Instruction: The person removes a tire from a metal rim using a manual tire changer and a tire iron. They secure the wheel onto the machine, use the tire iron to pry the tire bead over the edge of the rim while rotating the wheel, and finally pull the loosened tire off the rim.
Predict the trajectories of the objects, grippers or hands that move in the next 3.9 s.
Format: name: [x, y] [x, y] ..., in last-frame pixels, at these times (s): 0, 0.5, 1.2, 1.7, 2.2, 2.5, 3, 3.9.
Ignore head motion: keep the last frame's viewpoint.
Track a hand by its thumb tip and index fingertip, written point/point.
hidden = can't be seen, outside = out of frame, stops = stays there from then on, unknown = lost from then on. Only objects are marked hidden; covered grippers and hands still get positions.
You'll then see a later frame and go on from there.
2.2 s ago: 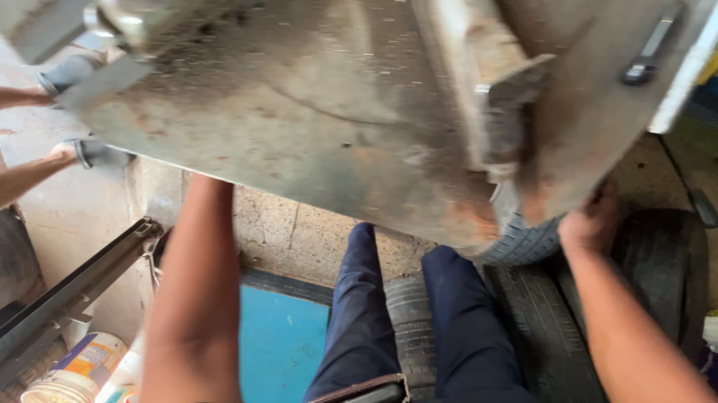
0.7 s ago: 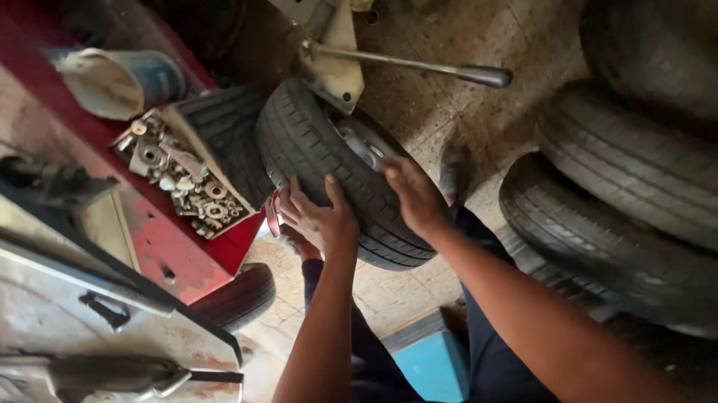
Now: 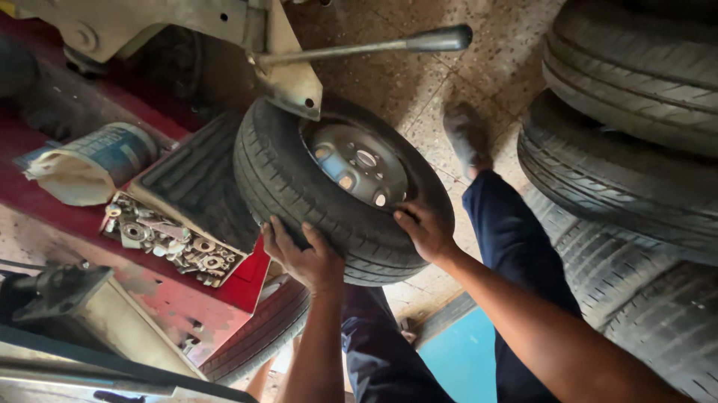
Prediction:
black tire on steel rim: [343, 188] [354, 185] [367, 193] [395, 225] [409, 237] [376, 205] [346, 183] [370, 208]
left hand: [306, 224]/[272, 218] [299, 231]/[264, 225] [324, 249]/[288, 243] [354, 299]/[342, 289] [349, 232]/[370, 225] [374, 288]/[375, 255] [347, 214]/[285, 208] [319, 263]/[343, 245]
right hand: [398, 215]/[395, 209] [453, 172]/[429, 182] [439, 175]/[423, 185] [409, 194]/[414, 199] [425, 192]/[422, 208] [401, 168]/[401, 177] [381, 149]/[376, 152] [378, 166]/[388, 180]

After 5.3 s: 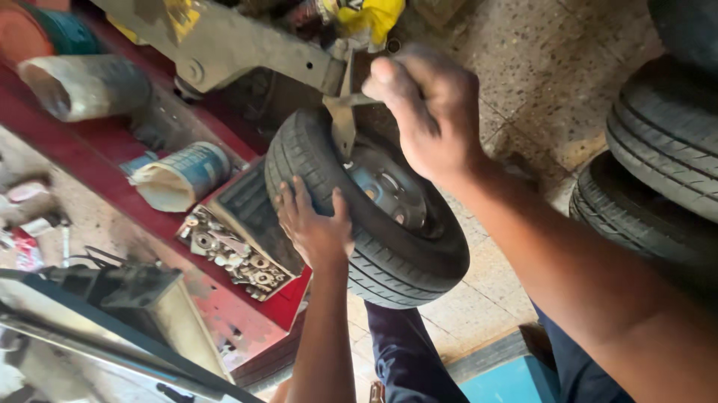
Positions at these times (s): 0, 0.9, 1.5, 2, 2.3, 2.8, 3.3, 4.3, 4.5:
black tire on steel rim: [370, 208] [344, 206] [339, 201] [341, 202] [341, 202] [341, 204] [338, 204] stops
bead breaker blade with lever handle: [361, 100] [248, 82] stops
left hand: [342, 199]/[297, 182] [328, 187]/[285, 171] [324, 187]/[281, 173] stops
right hand: [387, 67]/[382, 87] [372, 210]/[381, 208] [373, 208]/[383, 206] [369, 210]/[379, 207] stops

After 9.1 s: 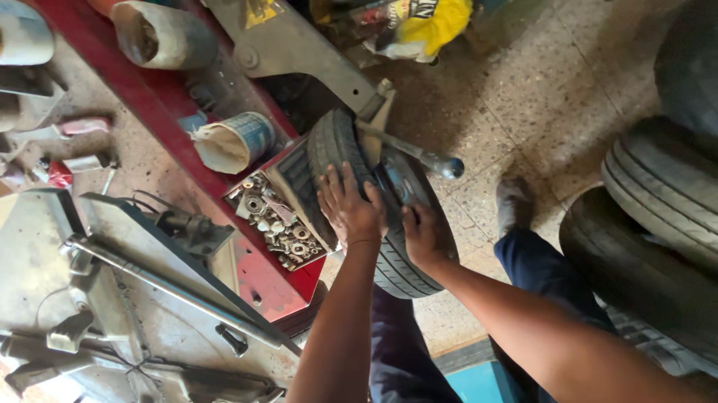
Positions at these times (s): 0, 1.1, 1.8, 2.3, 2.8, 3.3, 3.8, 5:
black tire on steel rim: [383, 204] [389, 212] [396, 211] [394, 211] [393, 220] [399, 242] [406, 224] [406, 221]
bead breaker blade with lever handle: [402, 146] [402, 146] [402, 146] [402, 146] [402, 146] [402, 146] [402, 146] [440, 88]
left hand: [367, 185]/[344, 164] [365, 190]/[342, 169] [364, 189]/[343, 167] [363, 187]/[342, 166] [387, 213]/[350, 188] [387, 215]/[354, 191] [400, 213]/[359, 186] [396, 203]/[357, 179]
right hand: [405, 210]/[405, 213] [449, 240]/[443, 244] [427, 251]/[424, 246] [427, 251]/[422, 246] [429, 257]/[425, 256] [419, 270]/[418, 273] [434, 227]/[431, 228] [488, 33]/[474, 76]

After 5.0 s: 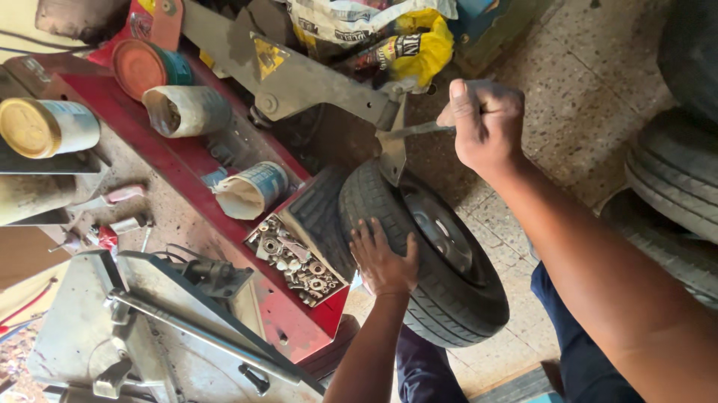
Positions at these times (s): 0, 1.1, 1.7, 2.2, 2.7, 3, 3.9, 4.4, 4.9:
bead breaker blade with lever handle: [429, 128] [406, 140] [414, 153] [406, 174] stops
right hand: [453, 82]/[452, 116] [459, 98]/[449, 121] [462, 129]/[446, 145] [387, 197]/[392, 192] [399, 185]/[401, 184] [418, 192]/[414, 191] [398, 194]/[396, 194] [404, 194]/[394, 188] [413, 181]/[406, 182]

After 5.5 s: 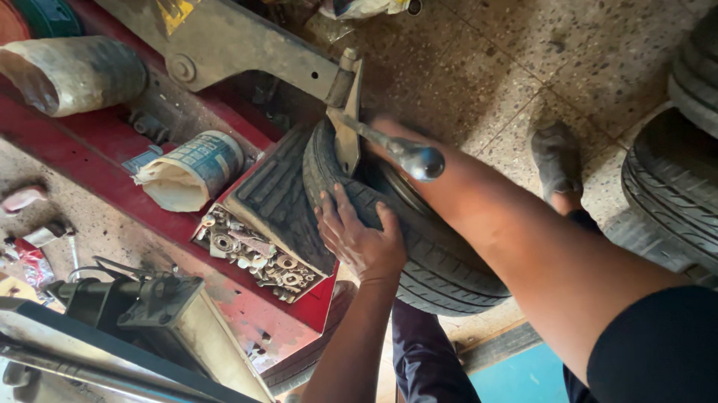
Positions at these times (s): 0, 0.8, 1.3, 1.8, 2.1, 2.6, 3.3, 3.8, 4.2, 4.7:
black tire on steel rim: [406, 218] [402, 217] [411, 219] [414, 221] [411, 217] [406, 214] [402, 210] [404, 209] [361, 231] [199, 374]
left hand: [382, 205]/[335, 184] [384, 203]/[335, 182] [384, 202]/[335, 181] [381, 203]/[331, 183] [378, 202]/[327, 182] [375, 203]/[325, 182] [371, 198]/[323, 178] [371, 198]/[322, 179] [310, 198]/[303, 196] [49, 328]/[72, 313]
right hand: [344, 127]/[337, 120] [321, 119]/[316, 137] [333, 110]/[328, 129] [334, 115]/[333, 131] [335, 119]/[336, 134] [331, 118]/[336, 130] [330, 122]/[337, 128] [333, 121]/[343, 125] [360, 129]/[375, 124] [37, 225]/[48, 209]

